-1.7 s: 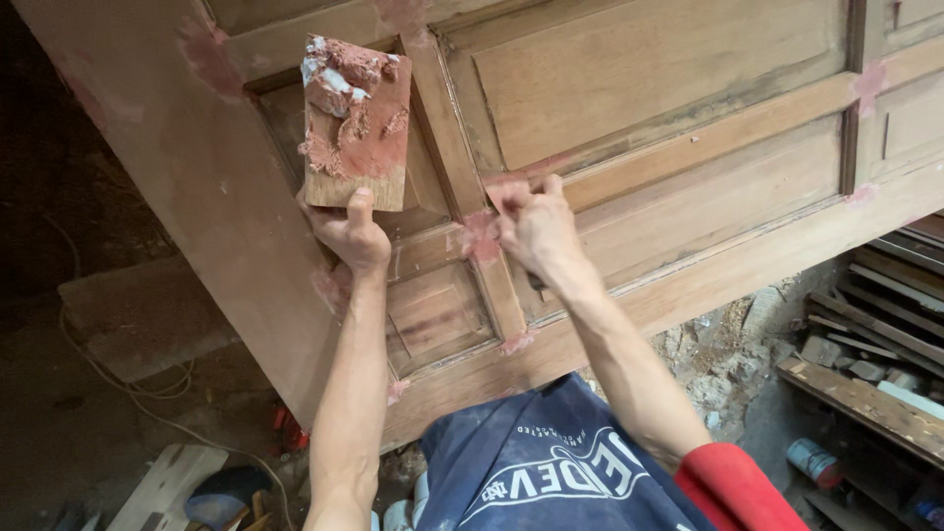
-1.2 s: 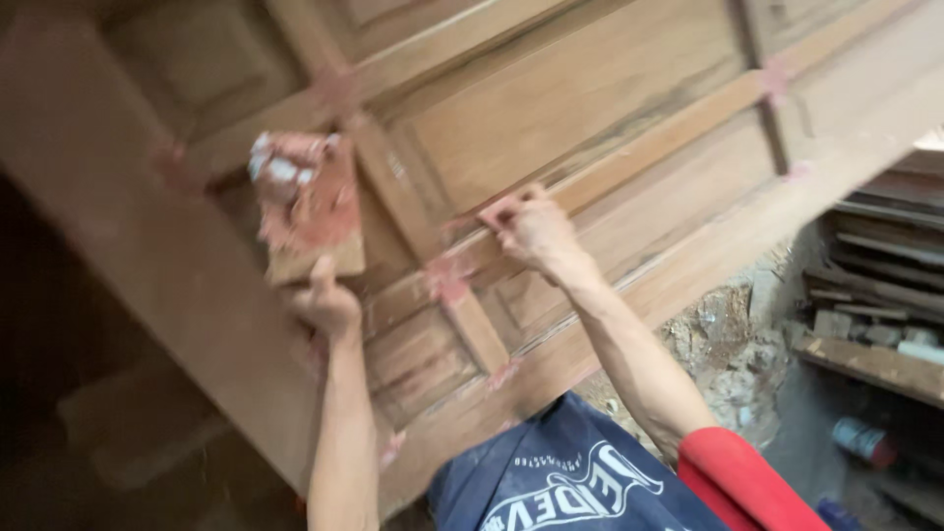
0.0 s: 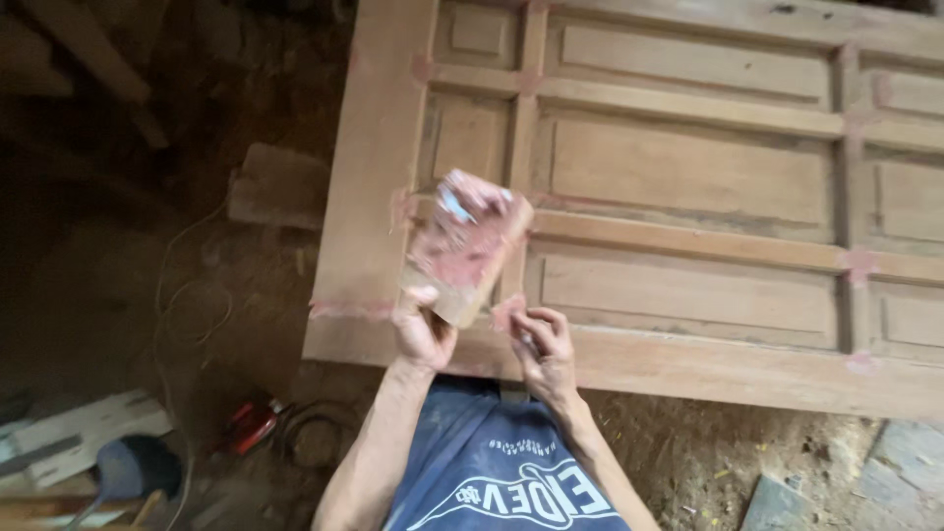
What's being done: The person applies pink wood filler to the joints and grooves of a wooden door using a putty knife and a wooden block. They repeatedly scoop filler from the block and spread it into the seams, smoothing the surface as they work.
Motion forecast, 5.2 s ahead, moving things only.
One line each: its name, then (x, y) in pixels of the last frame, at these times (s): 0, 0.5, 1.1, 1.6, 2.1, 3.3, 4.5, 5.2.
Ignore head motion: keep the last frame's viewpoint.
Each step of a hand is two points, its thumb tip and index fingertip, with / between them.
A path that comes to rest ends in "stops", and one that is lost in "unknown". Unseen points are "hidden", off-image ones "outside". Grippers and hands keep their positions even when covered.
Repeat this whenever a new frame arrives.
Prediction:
wooden block with pink filler: (466, 246) (321, 350) (407, 274) (439, 235) (438, 242) (398, 235) (413, 232) (414, 240)
putty knife with dark handle: (516, 327) (554, 354) (504, 323) (494, 289) (472, 252) (520, 242) (514, 260) (537, 279)
left hand: (429, 291)/(431, 286) (321, 400)/(302, 354) (384, 315)/(385, 285) (406, 274)/(411, 253) (405, 278)/(416, 256) (371, 267)/(374, 244) (385, 260)/(397, 242) (387, 268)/(390, 242)
right hand: (521, 338)/(524, 315) (548, 359)/(555, 350) (507, 323)/(503, 311) (489, 294)/(495, 281) (473, 257)/(474, 241) (529, 268)/(516, 244) (508, 259)/(509, 255) (536, 273)/(546, 266)

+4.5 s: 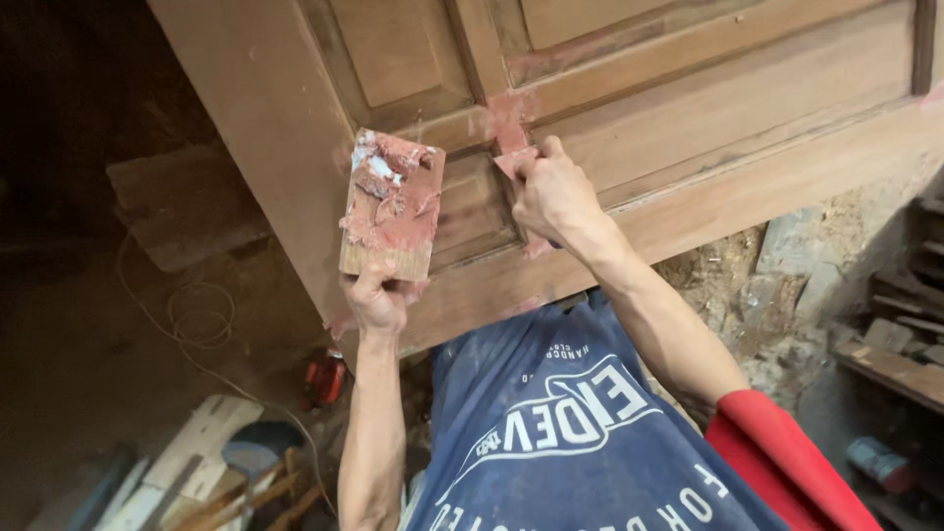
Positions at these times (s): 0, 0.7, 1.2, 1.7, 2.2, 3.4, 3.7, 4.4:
putty knife with dark handle: (525, 178) (559, 186) (507, 177) (521, 184) (563, 170) (557, 172) (562, 173) (580, 157)
right hand: (519, 182)/(516, 173) (557, 181)/(561, 161) (518, 189)/(534, 128) (534, 192)/(536, 128) (564, 174)/(558, 149) (553, 140)/(546, 154) (553, 148)/(548, 163) (573, 148)/(573, 140)

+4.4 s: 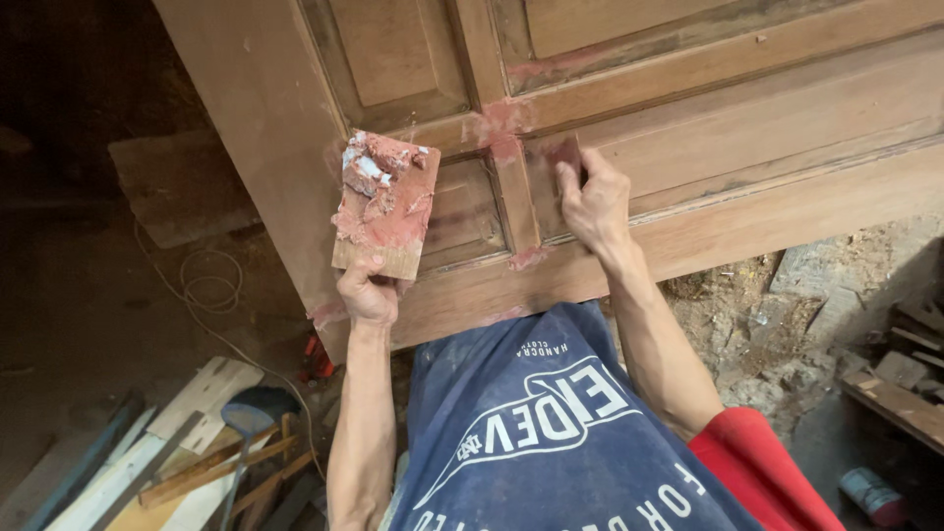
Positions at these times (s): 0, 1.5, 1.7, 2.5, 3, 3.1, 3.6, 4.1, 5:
putty knife with dark handle: (571, 171) (567, 78) (529, 107) (549, 189) (539, 187) (540, 189) stops
right hand: (564, 162)/(565, 153) (577, 104)/(532, 103) (542, 132)/(502, 140) (551, 164)/(546, 171) (540, 159)/(537, 166) (538, 160)/(536, 168) (541, 158)/(540, 164) stops

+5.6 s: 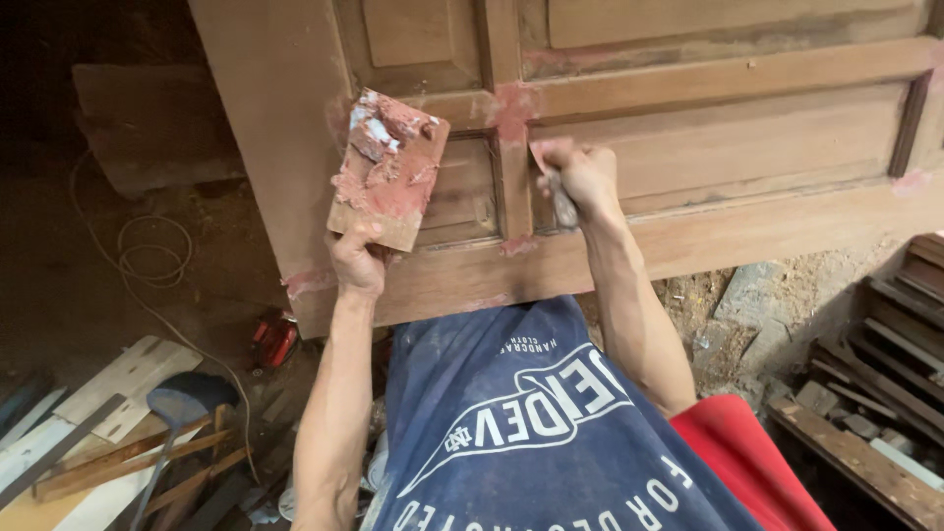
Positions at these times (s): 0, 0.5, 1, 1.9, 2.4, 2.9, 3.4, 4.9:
wooden block with pink filler: (389, 171) (391, 170) (389, 172) (350, 151) (232, 111) (341, 147) (341, 163) (340, 164)
putty knife with dark handle: (556, 174) (491, 176) (488, 184) (410, 178) (533, 107) (514, 38) outside outside
left hand: (371, 225)/(366, 188) (372, 225)/(369, 191) (371, 226)/(371, 192) (335, 214)/(319, 152) (244, 210)/(214, 128) (333, 227)/(327, 235) (333, 239)/(321, 217) (337, 225)/(324, 215)
right hand: (549, 147)/(544, 159) (490, 190)/(488, 157) (489, 192)/(485, 162) (430, 208)/(408, 175) (529, 110)/(524, 88) (496, 60)/(522, 46) (470, 16)/(502, 7) outside

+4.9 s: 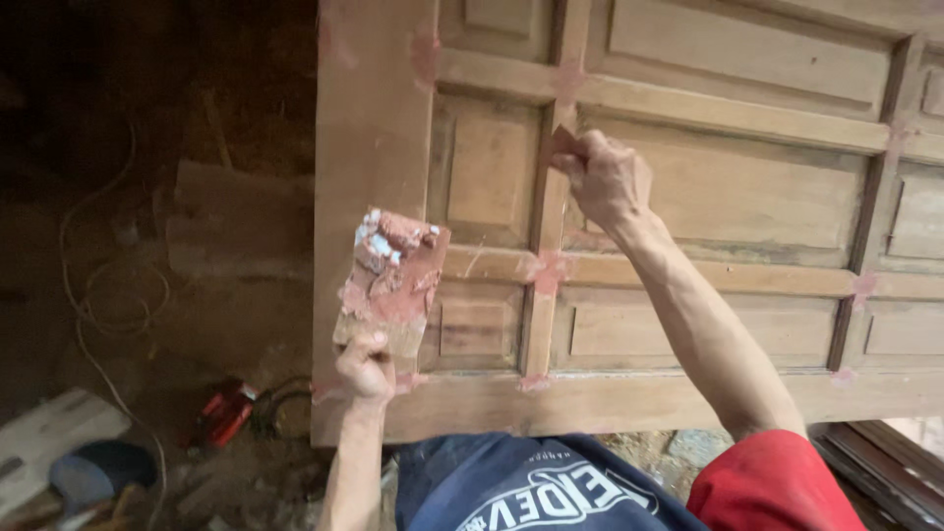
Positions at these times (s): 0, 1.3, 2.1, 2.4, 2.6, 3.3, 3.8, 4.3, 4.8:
wooden block with pink filler: (392, 288) (447, 237) (446, 236) (447, 234) (447, 235) (445, 240) (440, 234) stops
putty knife with dark handle: (572, 152) (597, 81) (600, 96) (605, 91) (601, 91) (603, 103) (586, 117) (576, 140) (648, 80)
left hand: (377, 341)/(367, 330) (428, 282)/(420, 252) (429, 280)/(422, 251) (429, 280)/(421, 248) (429, 279)/(423, 251) (424, 281)/(415, 250) (420, 277)/(409, 242) stops
right hand: (563, 157)/(578, 153) (568, 86)/(546, 64) (580, 98)/(554, 61) (577, 96)/(557, 61) (578, 94)/(558, 67) (578, 118)/(561, 83) (592, 115)/(600, 59) (584, 148)/(568, 123) (647, 82)/(646, 51)

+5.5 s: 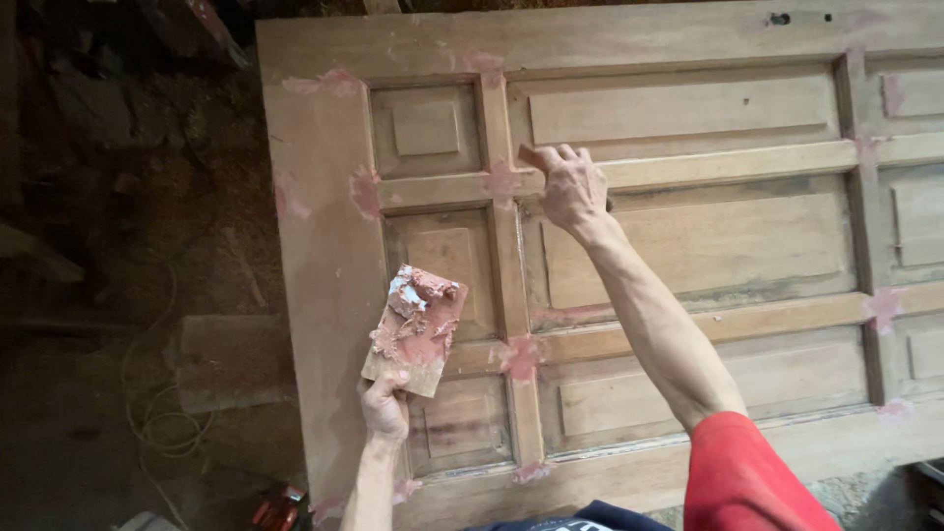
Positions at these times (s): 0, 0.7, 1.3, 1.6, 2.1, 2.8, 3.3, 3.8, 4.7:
wooden block with pink filler: (416, 330) (418, 329) (420, 330) (420, 326) (429, 402) (456, 505) outside outside (288, 436)
putty knife with dark handle: (552, 167) (508, 194) (521, 198) (507, 219) (555, 426) (589, 493) (604, 514) (530, 519) (414, 443)
left hand: (399, 374)/(389, 343) (403, 374)/(395, 344) (404, 374)/(399, 346) (407, 370)/(403, 347) (410, 447)/(410, 426) outside/(427, 525) outside outside (259, 496)/(259, 451)
right hand: (527, 193)/(518, 160) (499, 212)/(510, 175) (498, 194)/(507, 201) (496, 223)/(497, 218) (549, 420)/(550, 404) (592, 505)/(591, 485) (602, 522)/(598, 493) (523, 528)/(518, 487) (404, 458)/(416, 411)

